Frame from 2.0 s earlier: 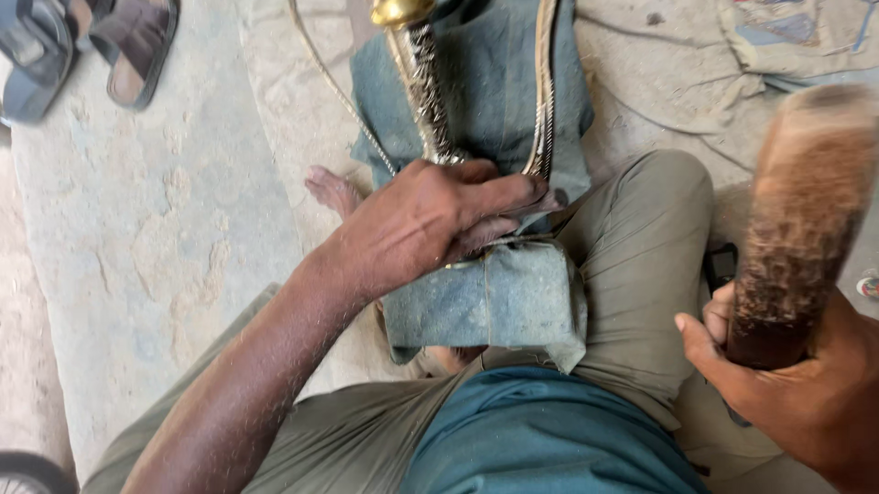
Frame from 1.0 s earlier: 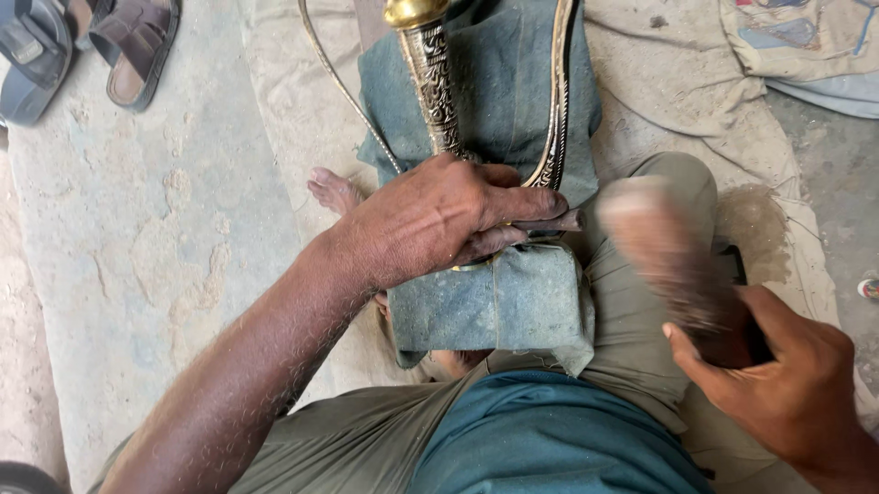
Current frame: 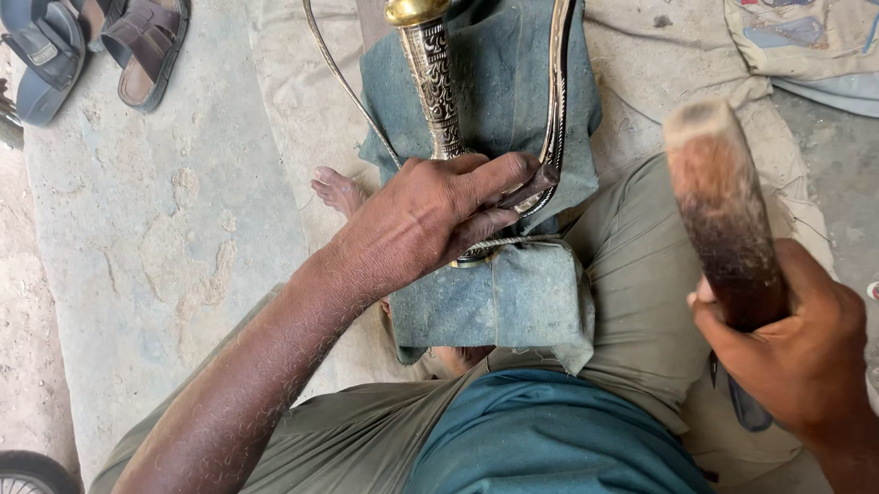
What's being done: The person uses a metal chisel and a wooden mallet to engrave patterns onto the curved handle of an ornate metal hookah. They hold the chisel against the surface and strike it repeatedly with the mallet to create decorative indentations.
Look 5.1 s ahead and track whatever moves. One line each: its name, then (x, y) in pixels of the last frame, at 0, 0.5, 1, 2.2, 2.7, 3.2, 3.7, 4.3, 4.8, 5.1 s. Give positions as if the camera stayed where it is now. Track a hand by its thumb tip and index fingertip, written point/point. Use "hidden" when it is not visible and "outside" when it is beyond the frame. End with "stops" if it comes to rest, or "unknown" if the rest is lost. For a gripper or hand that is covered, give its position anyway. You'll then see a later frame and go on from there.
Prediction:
wooden mallet: (728, 226) (674, 248) (780, 293) (777, 261) (713, 161) (688, 186) (689, 169) (696, 192) (745, 161) (708, 160)
metal chisel: (525, 191) (542, 209) (553, 209) (509, 160) (516, 162) (514, 166) (518, 164) stops
left hand: (516, 216)/(523, 165) (536, 229)/(564, 190) (526, 211)/(568, 193) (505, 193)/(514, 145) (507, 197)/(525, 138) (507, 197)/(521, 135) (508, 198)/(524, 132) (505, 202)/(530, 136) (503, 203)/(519, 148) (510, 206)/(522, 148)
right hand: (697, 296)/(716, 272) (692, 295)/(707, 273) (677, 287)/(693, 286) (707, 277)/(740, 218) (735, 233)/(742, 187) (749, 231)/(753, 194) (727, 225)/(739, 178) (740, 238)/(748, 203) (754, 250)/(767, 236) (735, 228)/(747, 186)

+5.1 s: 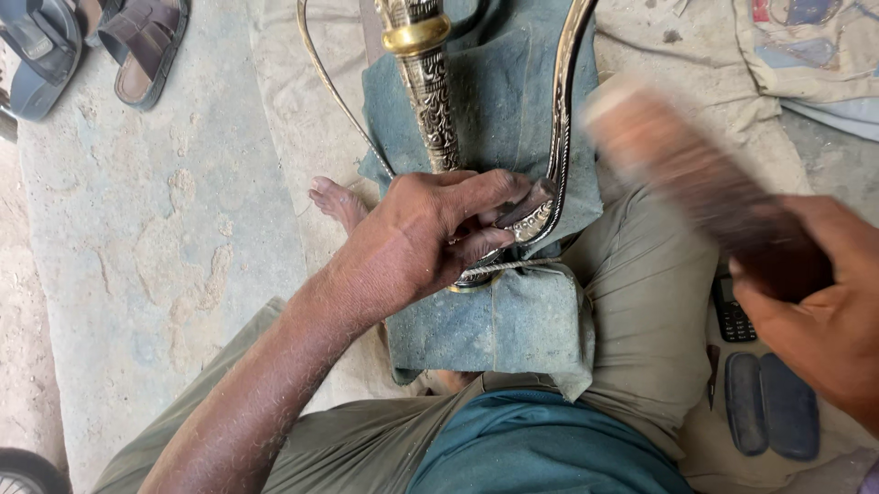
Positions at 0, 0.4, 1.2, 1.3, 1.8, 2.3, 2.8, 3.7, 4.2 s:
wooden mallet: (714, 192) (674, 225) (677, 118) (686, 98) (667, 87) (692, 79) (642, 136) (678, 160) hidden
metal chisel: (522, 207) (514, 213) (485, 160) (492, 161) (492, 160) (502, 156) (492, 165) (501, 169) (496, 179)
left hand: (511, 242)/(525, 185) (508, 241)/(520, 190) (500, 204)/(476, 162) (507, 202)/(479, 166) (501, 205)/(488, 155) (506, 203)/(500, 143) (499, 205)/(490, 157) (500, 204)/(491, 156) (498, 216)/(492, 168)
right hand: (739, 262)/(753, 221) (735, 282)/(743, 238) (792, 195)/(784, 139) (796, 177)/(788, 109) (779, 192)/(761, 119) (791, 208)/(768, 135) (800, 213)/(766, 144) (786, 193)/(785, 111) (780, 211)/(788, 145)

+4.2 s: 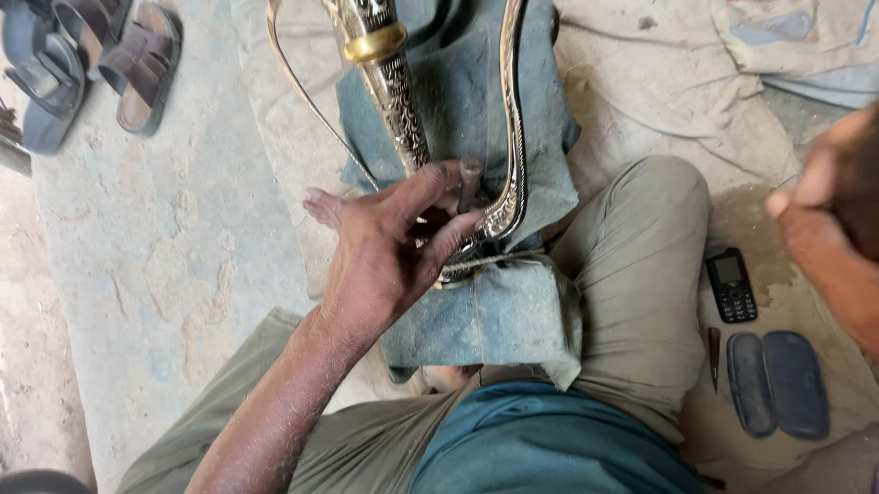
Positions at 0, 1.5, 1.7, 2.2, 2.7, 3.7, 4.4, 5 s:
wooden mallet: hidden (818, 113) (628, 164) (703, 121) (728, 124) (661, 188) (812, 109) (811, 142)
metal chisel: (467, 189) (470, 189) (465, 194) (470, 191) (475, 187) (472, 200) (441, 182) (477, 188)
left hand: (472, 225)/(463, 179) (481, 225)/(475, 177) (476, 222)/(464, 179) (475, 221)/(471, 180) (474, 226)/(470, 185) (472, 226)/(467, 188) (462, 225)/(446, 186) (485, 225)/(459, 203)
right hand: (756, 202)/(755, 135) (736, 208)/(748, 212) (733, 232)/(726, 169) (737, 239)/(724, 182) (720, 220)/(716, 183) (748, 236)/(750, 181) (724, 244)/(729, 232) (742, 269)/(744, 228)

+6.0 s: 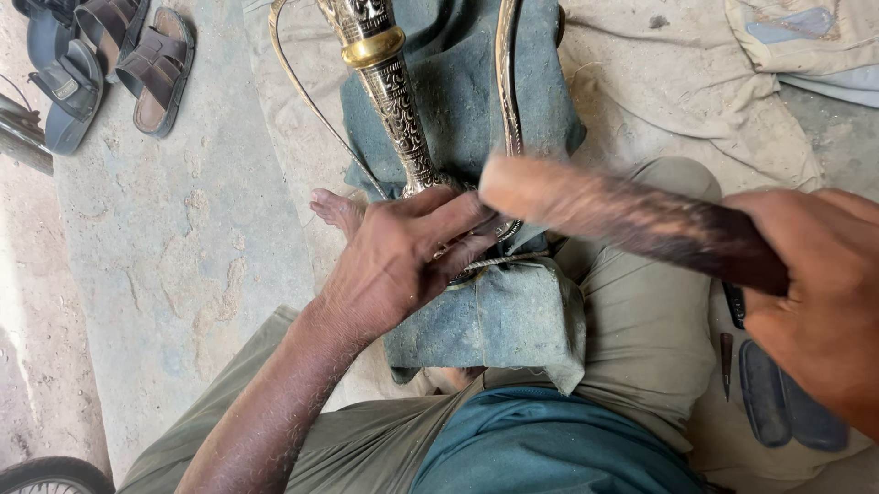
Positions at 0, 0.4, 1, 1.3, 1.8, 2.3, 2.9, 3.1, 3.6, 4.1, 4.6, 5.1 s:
wooden mallet: (646, 222) (775, 143) (723, 147) (669, 152) (646, 131) (638, 114) (737, 237) (727, 233) (783, 214) (868, 177) (664, 32) (612, 55)
metal chisel: (486, 224) (492, 203) (462, 184) (452, 170) (471, 181) (477, 184) (374, 201) (449, 193) (477, 172) (446, 177) (435, 171) (429, 167)
left hand: (489, 246)/(499, 200) (492, 234)/(503, 185) (478, 216)/(456, 198) (473, 210)/(435, 195) (485, 215)/(469, 183) (485, 221)/(475, 171) (408, 232)/(393, 213) (461, 237)/(456, 182) (477, 218)/(486, 175) (460, 223)/(434, 186) (451, 220)/(432, 150) (443, 216)/(420, 153)
right hand: (717, 256)/(721, 206) (718, 258)/(721, 220) (739, 247)/(762, 194) (763, 207)/(768, 157) (746, 198)/(737, 148) (730, 196)/(730, 124) (681, 290)/(697, 252) (682, 298)/(698, 258) (687, 326)/(709, 283) (752, 224)/(783, 166) (754, 144)/(707, 52) (774, 150)/(711, 81)

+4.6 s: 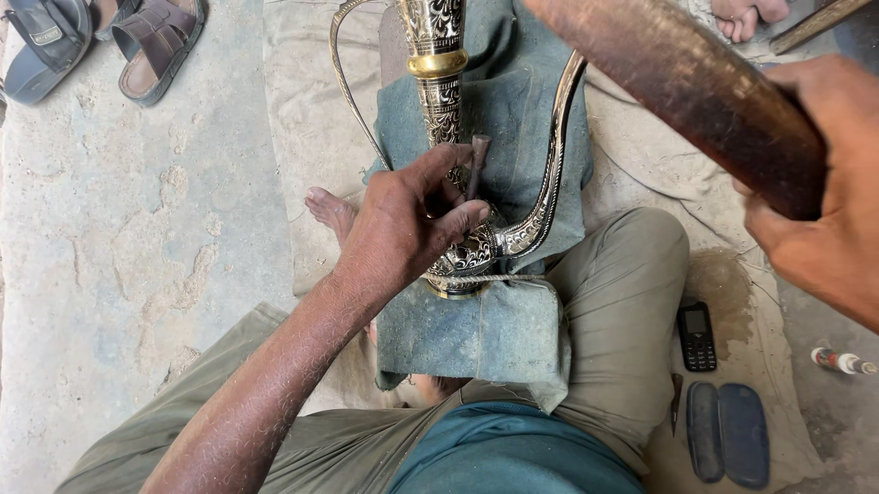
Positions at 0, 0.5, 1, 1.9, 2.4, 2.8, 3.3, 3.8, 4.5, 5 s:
wooden mallet: (694, 89) (645, 100) (749, 58) (688, 40) (590, 107) outside (730, 9) (534, 92) (553, 117) (849, 72)
metal chisel: (475, 169) (467, 165) (463, 162) (451, 164) (440, 166) (441, 173) (439, 171) (433, 180) (440, 179) (426, 180)
left hand: (482, 216)/(475, 150) (472, 212)/(459, 152) (473, 210)/(455, 160) (466, 209)/(446, 150) (459, 204)/(432, 165) (460, 208)/(434, 171) (459, 208)/(430, 165) (457, 209)/(424, 176) (456, 208)/(430, 173) (454, 211)/(423, 168)
right hand: (748, 188)/(726, 110) (760, 196)/(720, 135) (711, 135)/(686, 77) (678, 120)/(664, 50) (716, 111)/(704, 82) (712, 69)/(727, 66) outside (662, 108)/(634, 63) (718, 144)/(689, 96) (725, 133)/(765, 80)

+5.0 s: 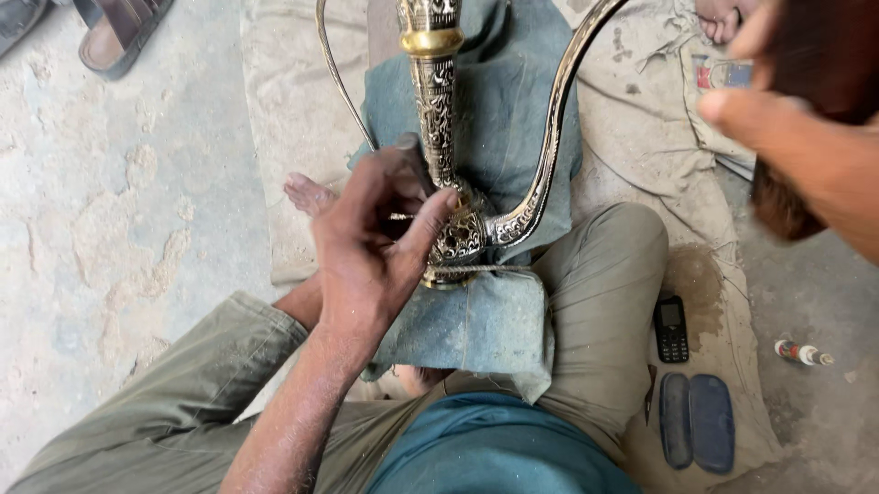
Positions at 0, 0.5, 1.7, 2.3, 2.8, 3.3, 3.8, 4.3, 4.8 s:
wooden mallet: (817, 82) (781, 81) (674, 248) hidden hidden hidden hidden (622, 305) (837, 337)
metal chisel: (419, 167) (453, 176) (298, 135) (329, 125) (391, 180) (435, 190) (508, 262) (559, 218) (560, 227)
ornate metal hookah with handle and spout: (437, 123) (437, 123) (437, 123) (442, 139) (527, 147) (518, 143) (525, 137) stops
left hand: (447, 201)/(417, 155) (465, 218)/(451, 162) (332, 155)/(314, 138) (352, 131)/(347, 115) (427, 171)/(419, 173) (453, 176)/(447, 139) (493, 256)/(528, 242) (541, 241)/(578, 198) (535, 254)/(573, 207)
right hand: (706, 134)/(742, 87) (657, 151)/(682, 85) (625, 276)/(651, 244) (535, 243)/(539, 215) (566, 204)/(594, 161) (555, 227)/(559, 196) (515, 247)/(507, 237) (593, 310)/(600, 290) (706, 350)/(732, 339)

